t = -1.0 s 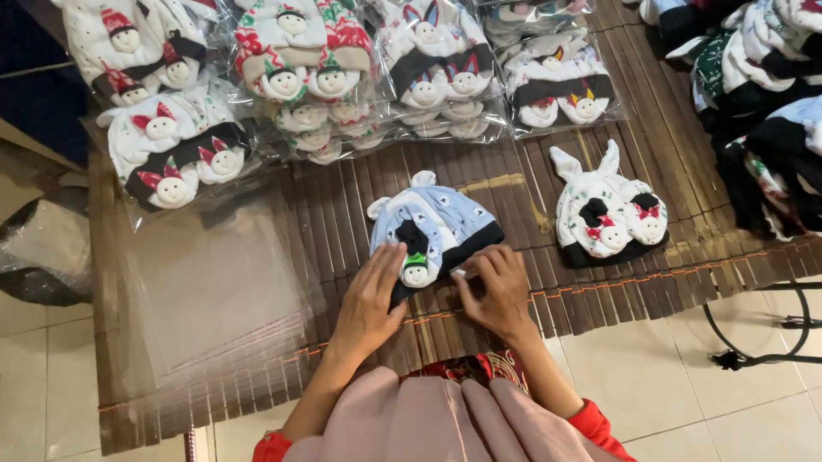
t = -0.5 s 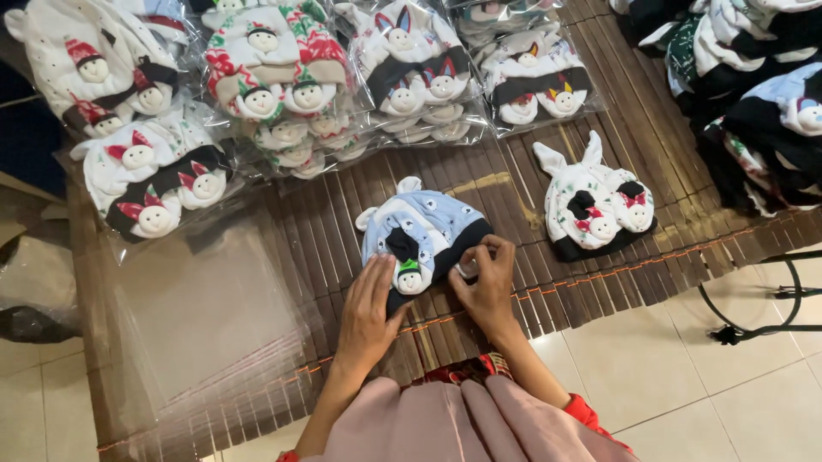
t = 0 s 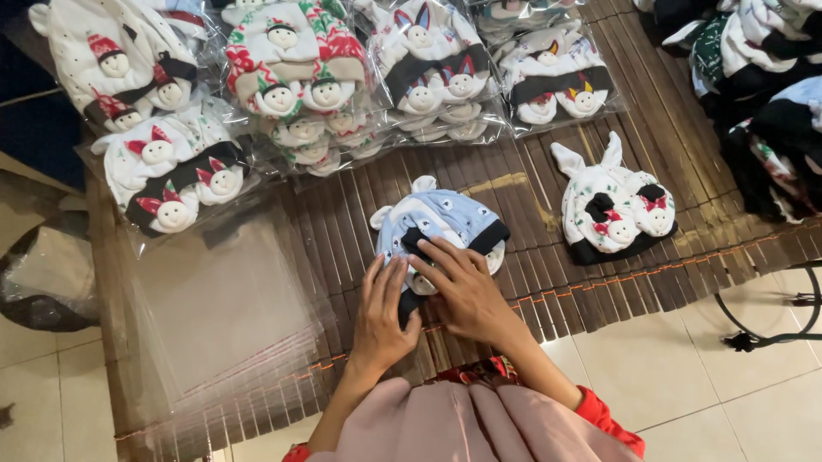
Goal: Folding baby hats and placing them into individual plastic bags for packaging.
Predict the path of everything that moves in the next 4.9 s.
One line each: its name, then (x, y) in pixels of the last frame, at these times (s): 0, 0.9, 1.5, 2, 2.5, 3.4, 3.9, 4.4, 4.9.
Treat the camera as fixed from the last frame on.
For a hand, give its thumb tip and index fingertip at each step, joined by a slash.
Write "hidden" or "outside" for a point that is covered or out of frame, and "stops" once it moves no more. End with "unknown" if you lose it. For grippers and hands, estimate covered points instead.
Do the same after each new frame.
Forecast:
light blue baby hat with ears and black brim: (438, 231) (439, 224) (436, 228) (432, 231) (432, 238) (429, 240) (426, 240) stops
baby bootie with green-capped doll face: (493, 258) (493, 258) (493, 258) (493, 258) (493, 258) (463, 272) (459, 274) (453, 278) (450, 276)
baby bootie with green-capped doll face: (421, 266) (418, 269) hidden hidden hidden (425, 295) stops
left hand: (417, 305)/(409, 260) (398, 293)/(412, 257) (400, 292)/(430, 260) (396, 295)/(402, 280) (417, 292)/(421, 274) (421, 308)/(417, 292) (426, 305)/(423, 286) (415, 298)/(416, 289) (415, 295)/(412, 284)
right hand: (432, 292)/(411, 260) (425, 293)/(409, 272) (417, 305)/(412, 293) (410, 308)/(407, 283) (409, 309)/(416, 293) (487, 269)/(487, 264) (472, 275)/(481, 261) (468, 278)/(474, 274) (460, 270)/(468, 265)

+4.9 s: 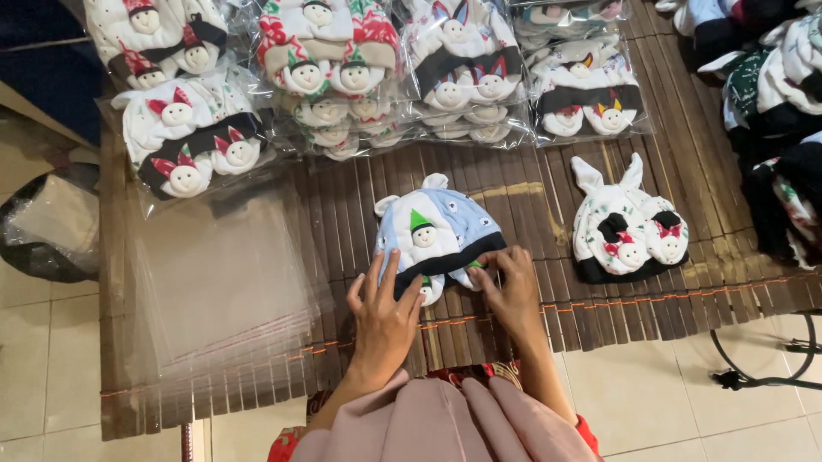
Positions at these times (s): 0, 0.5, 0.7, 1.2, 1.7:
baby bootie with green-capped doll face: (469, 276) (479, 274) (484, 274) (488, 274) (476, 273)
left hand: (425, 291)/(423, 279) (412, 299)/(429, 276) (442, 316)/(426, 280) (443, 290)/(424, 281) (431, 277)/(412, 247)
right hand: (472, 271)/(481, 266) (487, 271)/(479, 256) (487, 259)/(486, 259) (487, 257)/(485, 252) (481, 253)/(484, 241)

